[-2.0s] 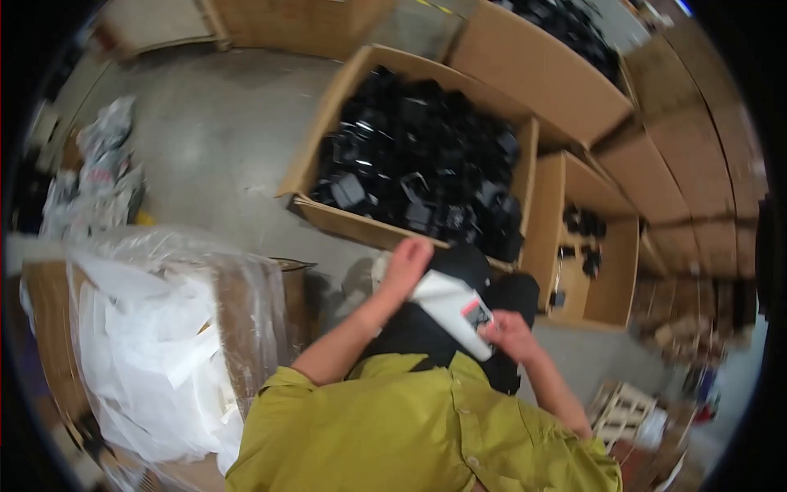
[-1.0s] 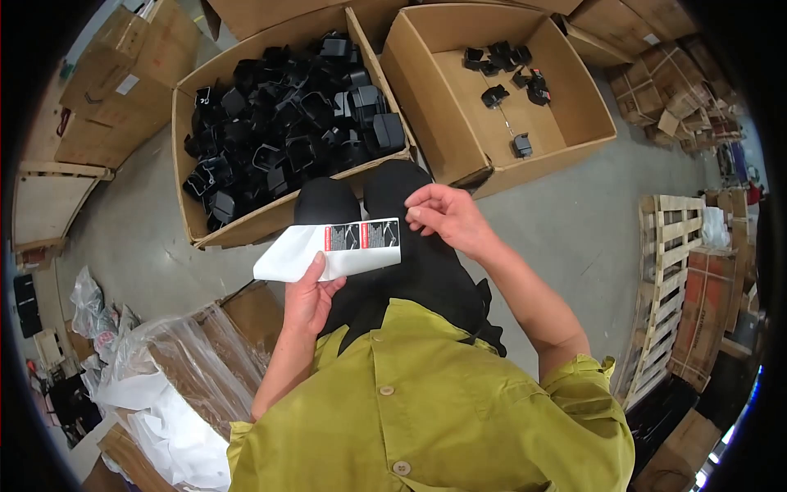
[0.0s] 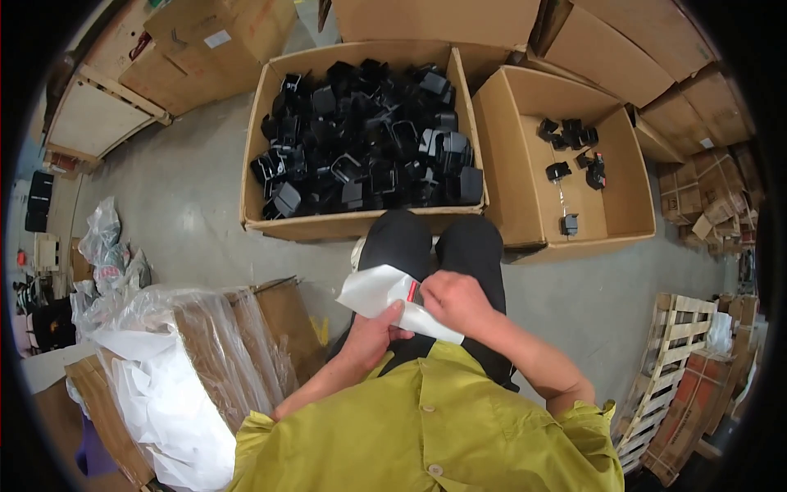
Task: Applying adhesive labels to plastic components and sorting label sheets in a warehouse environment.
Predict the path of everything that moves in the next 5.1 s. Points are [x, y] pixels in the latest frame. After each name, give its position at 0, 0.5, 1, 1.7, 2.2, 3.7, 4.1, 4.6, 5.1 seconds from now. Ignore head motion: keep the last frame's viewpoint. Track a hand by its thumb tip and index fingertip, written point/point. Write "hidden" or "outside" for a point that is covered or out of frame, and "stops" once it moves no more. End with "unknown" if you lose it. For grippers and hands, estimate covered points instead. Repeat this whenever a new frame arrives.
red and black adhesive label: [414, 292] [414, 291] [421, 290] [418, 260] [461, 215] [513, 183] [438, 264] [441, 256] [435, 256]
black plastic cap: [353, 194] [353, 194] [353, 194] [353, 194] [353, 194] [419, 245] [428, 263] stops
left hand: [398, 302]/[401, 292] [401, 302]/[402, 290] [399, 305]/[401, 294] [412, 278]/[413, 263] [358, 200]/[355, 178] [404, 248]/[424, 229] [414, 260]/[434, 248] [417, 265]/[432, 253] [413, 265]/[426, 250]
right hand: [428, 294]/[430, 292] [422, 304]/[426, 298] [432, 289]/[433, 288] [445, 264]/[444, 259] [472, 223]/[472, 226] [504, 245]/[519, 198] [455, 277]/[453, 276] [456, 266]/[457, 267] [450, 266]/[452, 267]

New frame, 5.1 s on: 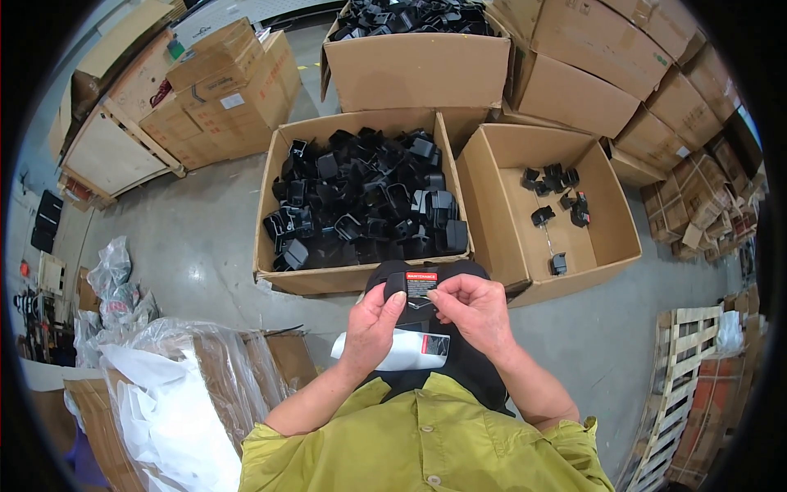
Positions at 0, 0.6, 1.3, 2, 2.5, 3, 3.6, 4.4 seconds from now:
white label backing sheet: [398, 351] [398, 351] [398, 351] [398, 351] [370, 328] [355, 324] [287, 347] hidden
red and black adhesive label: [434, 344] [434, 344] [434, 344] [434, 344] [420, 348] [407, 351] [442, 298] [377, 297]
black plastic cap: [412, 295] [416, 293] [416, 302] [547, 226] hidden hidden hidden hidden
left hand: [402, 295]/[413, 285] [410, 299]/[413, 287] [395, 285]/[410, 282] [357, 330]/[337, 305] [390, 345]/[390, 336] [394, 342]/[393, 343] [271, 367]/[281, 358] [373, 314]/[375, 300]
right hand: [433, 295]/[435, 297] [433, 289]/[436, 294] [422, 270]/[415, 285] [463, 300]/[460, 286] [410, 327]/[408, 315] [407, 350]/[408, 343] [455, 290]/[451, 292] [397, 309]/[397, 303]

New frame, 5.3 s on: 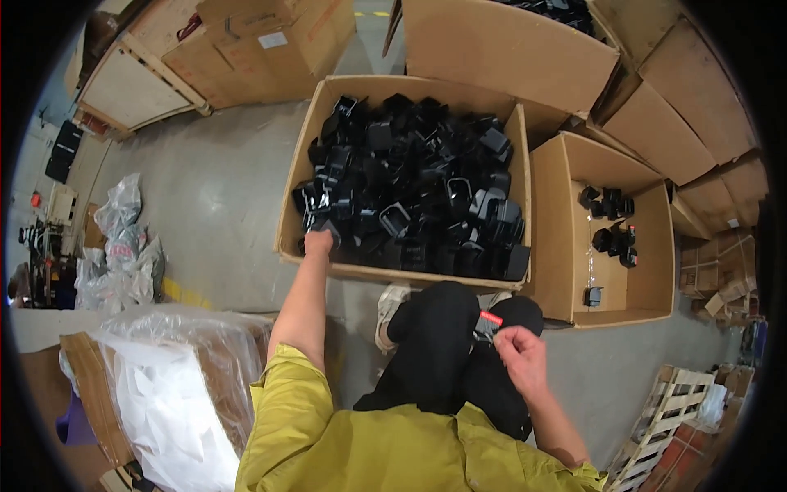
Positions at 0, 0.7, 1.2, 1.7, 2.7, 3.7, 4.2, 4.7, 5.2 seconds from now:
red and black adhesive label: [488, 325] [462, 339] [455, 358] [459, 357] [467, 356] [626, 291] hidden hidden hidden
black plastic cap: [327, 232] [410, 283] [457, 357] [459, 368] [458, 372] [613, 287] hidden hidden hidden
left hand: [334, 233]/[322, 236] [400, 276]/[411, 265] [444, 351]/[459, 337] [448, 360]/[462, 347] [447, 369]/[458, 356] [418, 349]/[409, 323] [354, 340]/[341, 320] [346, 262]/[344, 272] [340, 267]/[339, 269]
right hand: [499, 339]/[499, 342] [479, 355]/[482, 353] [471, 374]/[472, 375] unknown

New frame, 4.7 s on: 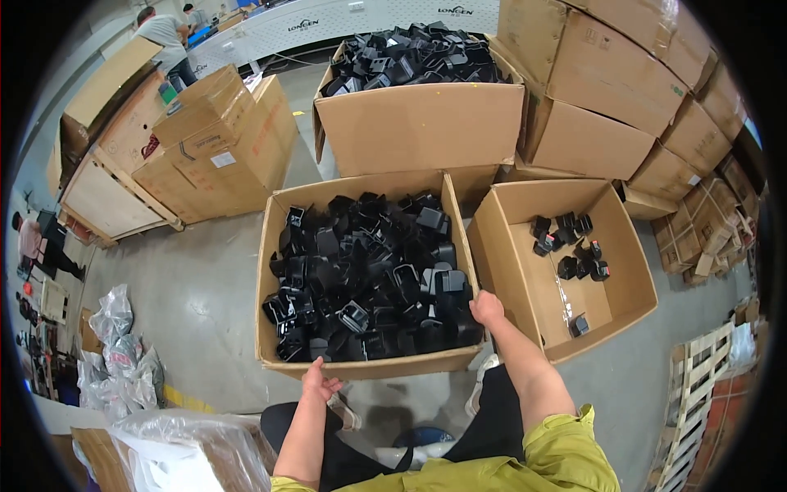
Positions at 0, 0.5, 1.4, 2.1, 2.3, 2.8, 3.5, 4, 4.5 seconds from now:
large cardboard box of black plastic parts: [368, 276] [367, 281] [374, 256] stops
left hand: [320, 358]/[322, 366] [317, 362]/[318, 364] [326, 401]/[314, 376] [334, 459]/[327, 444] [312, 483]/[312, 471] outside [192, 413]/[197, 412] [168, 369]/[172, 369] [160, 334]/[163, 339]
right hand: [472, 302]/[480, 301] [480, 334]/[486, 335] [481, 381]/[475, 362] [499, 387]/[491, 375] [481, 353]/[486, 349] [290, 351]/[303, 348] [291, 344]/[301, 347] [313, 449]/[314, 451] [322, 465]/[328, 473]

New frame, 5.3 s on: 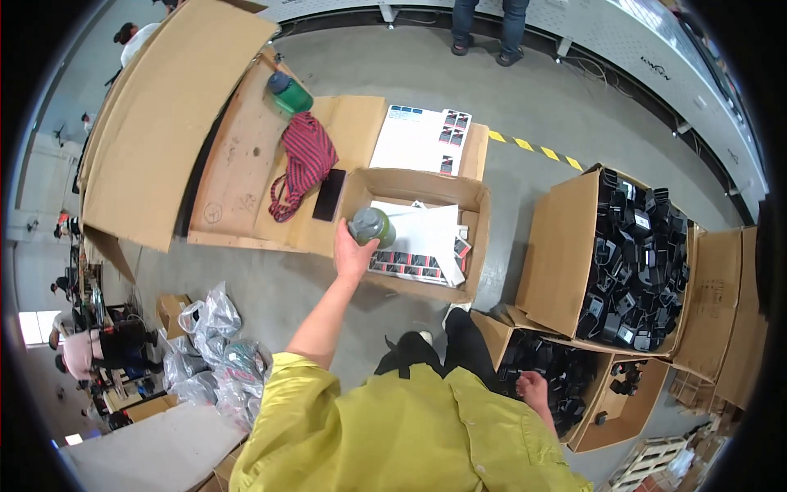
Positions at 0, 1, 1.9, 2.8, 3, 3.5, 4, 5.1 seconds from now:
olive green water bottle with gray lid: [371, 228] [337, 215] [241, 226] stops
white sheet with two rows of labels: [421, 231] [421, 231] [421, 231] [410, 242] [412, 234] [340, 273] [299, 289] [301, 305]
bunch of narrow label strips: hidden hidden hidden [403, 182] [403, 182] [421, 213] [400, 259] [394, 268]
stack of white label sheets: [408, 264] [408, 264] [408, 264] [408, 264] [408, 264] [408, 264] [408, 264] [399, 278]
left hand: [377, 245]/[347, 221] [328, 233]/[305, 195] [240, 226]/[216, 225] [235, 226]/[216, 211] [316, 257]/[307, 234] [323, 276]/[324, 276] [280, 290]/[279, 290] [284, 307]/[286, 307]
right hand: [520, 380]/[519, 377] [504, 366]/[503, 367] [457, 337]/[457, 338] [437, 229]/[435, 223] [442, 245]/[442, 244] [433, 245]/[441, 242] [417, 274]/[410, 264] [418, 293]/[412, 282]

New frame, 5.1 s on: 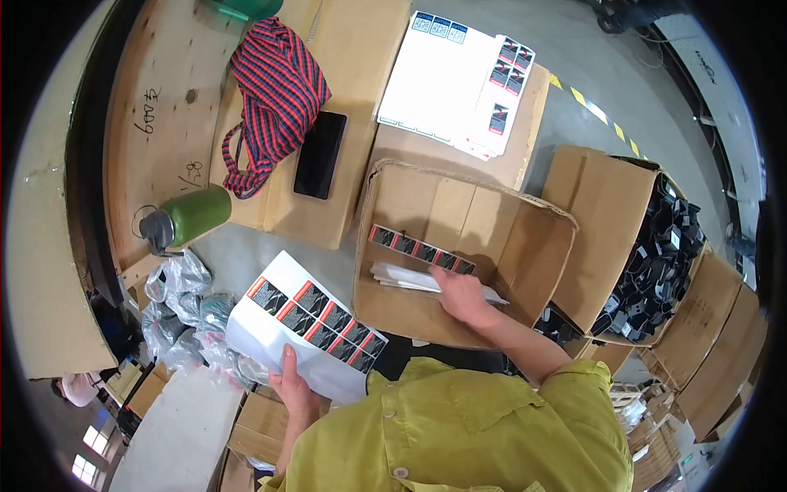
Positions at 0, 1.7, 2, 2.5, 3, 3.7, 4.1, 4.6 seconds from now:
white sheet with two rows of labels: [305, 328] [304, 331] [305, 331] [297, 332] [350, 279] [333, 359] [319, 365] [251, 362]
bunch of narrow label strips: [430, 282] [425, 259] [429, 265] [426, 252] [299, 354] [326, 412] [313, 434] [266, 386]
stack of white label sheets: [424, 273] [439, 224] [439, 229] [441, 231] [441, 231] [428, 238] [438, 253] [371, 353]
left hand: [288, 349]/[287, 339] [287, 351]/[284, 341] [288, 351]/[284, 342] [281, 353]/[279, 343] [315, 337]/[304, 317] [320, 396]/[305, 384] [312, 403]/[297, 389] [308, 388]/[321, 361]
right hand: [446, 290]/[438, 274] [446, 263]/[442, 238] [446, 275]/[439, 260] [453, 269]/[454, 260] [355, 362]/[357, 342] [447, 238]/[450, 214] [471, 253]/[464, 244] [435, 382]/[419, 353]

